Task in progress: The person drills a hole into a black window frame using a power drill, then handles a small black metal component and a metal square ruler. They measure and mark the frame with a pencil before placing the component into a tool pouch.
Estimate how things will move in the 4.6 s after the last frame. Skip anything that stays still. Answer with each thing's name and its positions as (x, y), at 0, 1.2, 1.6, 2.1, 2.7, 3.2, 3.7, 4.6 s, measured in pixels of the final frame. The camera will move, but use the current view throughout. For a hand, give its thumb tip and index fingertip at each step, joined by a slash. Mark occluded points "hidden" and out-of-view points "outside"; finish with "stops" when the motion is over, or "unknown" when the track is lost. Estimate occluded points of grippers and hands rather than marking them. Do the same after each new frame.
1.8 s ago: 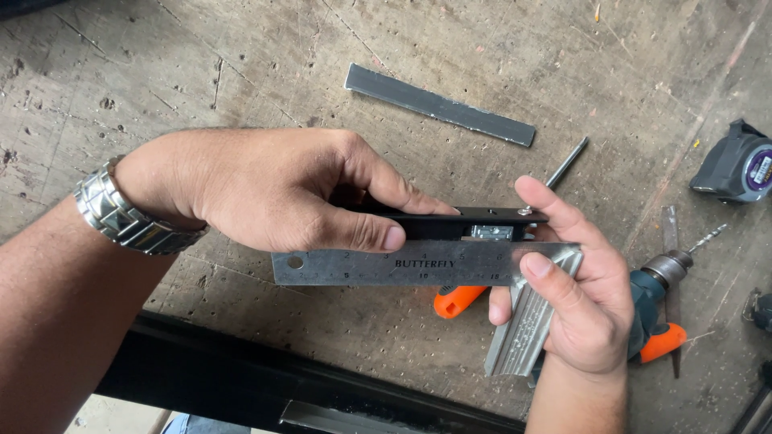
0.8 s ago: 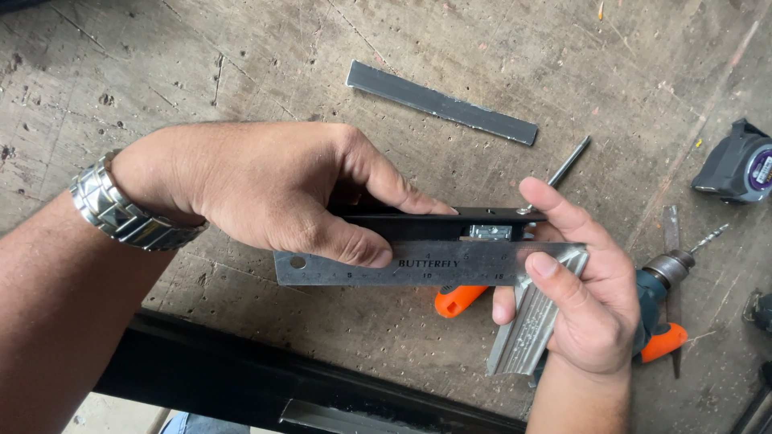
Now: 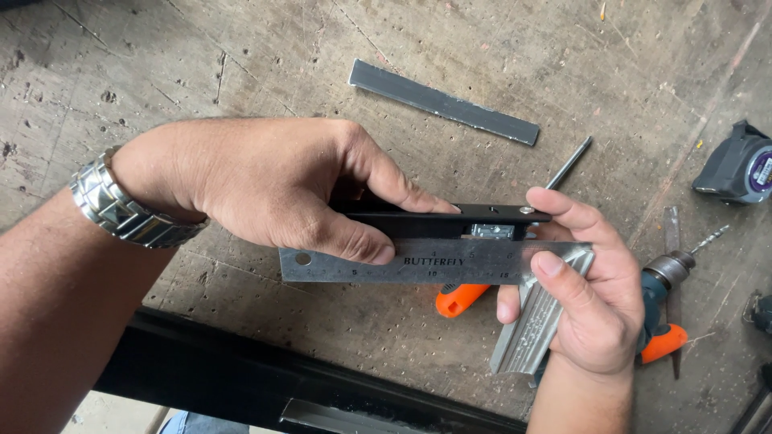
metal square ruler: (473, 263) (472, 260) (466, 261) (466, 262) (469, 263) (465, 262) (464, 261) (456, 254)
left hand: (386, 264)/(455, 227) (408, 256)/(351, 215) (411, 257)/(353, 218) (415, 256)/(356, 218) (422, 253)/(347, 223) (415, 258)/(407, 214) (415, 259)/(466, 215) (405, 245)/(449, 211)
right hand: (545, 261)/(536, 197) (547, 258)/(536, 196) (538, 258)/(536, 202) (538, 258)/(540, 205) (542, 256)/(538, 196) (535, 255)/(538, 202) (534, 256)/(540, 200) (522, 249)/(524, 199)

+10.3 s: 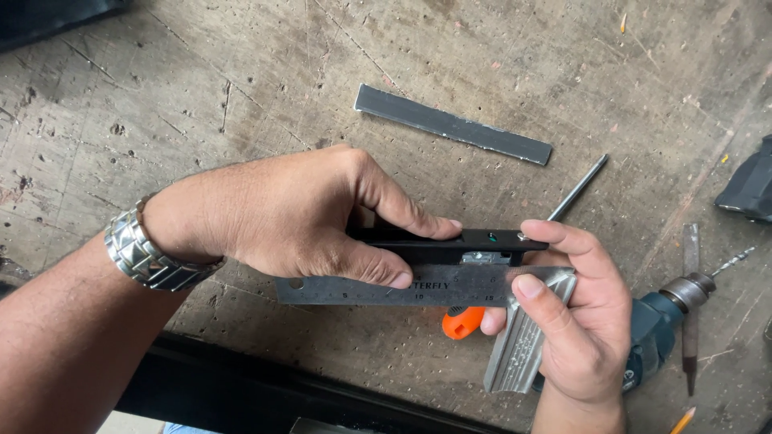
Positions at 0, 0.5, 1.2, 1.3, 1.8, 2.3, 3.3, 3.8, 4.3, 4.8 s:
black metal window latch: (426, 246) (425, 186) (382, 167) (381, 168) (383, 168) (393, 170) (406, 130) stops
metal square ruler: (457, 286) (448, 263) (407, 257) (379, 255) (385, 264) (385, 264) (341, 247) (385, 321) outside outside
short yellow pencil: (683, 421) (683, 421) (683, 421) (683, 421) (683, 421) (683, 421) (706, 405) outside outside outside
left hand: (405, 290)/(456, 241) (422, 222)/(459, 160) (397, 195)/(418, 149) (399, 192)/(420, 151) (386, 194)/(425, 157) (395, 214)/(444, 159) (319, 370)/(345, 309) (367, 384)/(362, 360) outside outside
right hand: (525, 283)/(529, 228) (514, 269)/(520, 208) (461, 274)/(462, 244) (428, 286)/(433, 246) (443, 278)/(450, 250) outside/(574, 424) (691, 408)/(699, 407) unknown

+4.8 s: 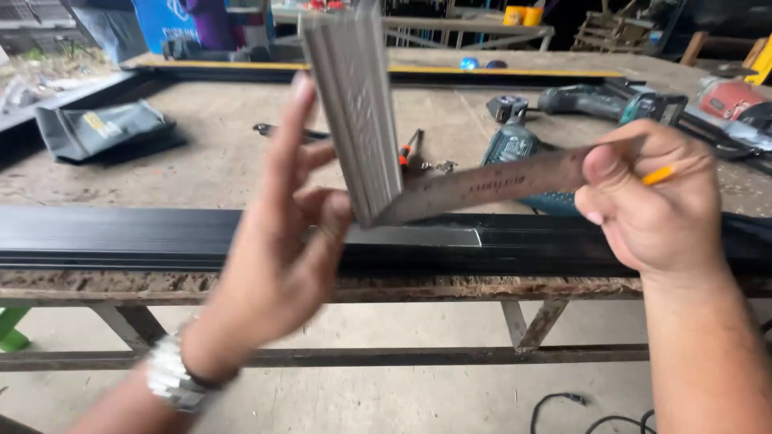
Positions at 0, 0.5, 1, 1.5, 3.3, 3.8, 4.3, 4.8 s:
metal square ruler: (444, 194) (452, 245) (460, 239) (469, 240) (465, 245) stops
short yellow pencil: (656, 176) (633, 260) (644, 253) (667, 251) (606, 321) (488, 304) (482, 294) (482, 297)
left hand: (347, 202)/(299, 95) (414, 250)/(446, 215) (392, 248)/(432, 191) (401, 244)/(391, 222) (404, 246)/(390, 216) stops
right hand: (595, 154)/(595, 159) (560, 239)/(588, 242) (578, 226)/(608, 237) (595, 231)/(623, 243) (606, 321)/(598, 314) (477, 284)/(482, 283) (475, 277)/(480, 278) (473, 281)/(475, 280)

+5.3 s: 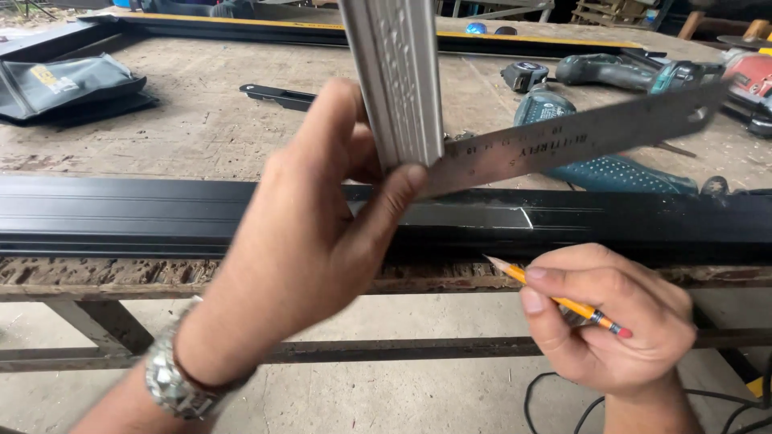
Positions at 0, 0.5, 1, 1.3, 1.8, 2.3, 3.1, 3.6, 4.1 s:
metal square ruler: (495, 157) (421, 147) (421, 151) (420, 152) (421, 152) (414, 152) (413, 153) (307, 103) (233, 150)
short yellow pencil: (562, 299) (551, 293) (550, 291) (550, 292) (551, 294) (629, 294) (649, 288) (659, 144) (657, 151)
left hand: (416, 170)/(403, 127) (349, 160)/(334, 127) (348, 164)/(334, 130) (347, 161)/(332, 129) (348, 160)/(333, 131) (343, 164)/(331, 132) (335, 168)/(326, 136) (249, 107)/(235, 62) (173, 150)/(74, 12)
right hand: (535, 281)/(537, 277) (530, 278)/(531, 274) (529, 277)/(529, 273) (529, 279)/(529, 274) (531, 277)/(525, 274) (601, 282)/(597, 273) (641, 288)/(641, 281) (628, 143)/(624, 134) (618, 143)/(636, 132)

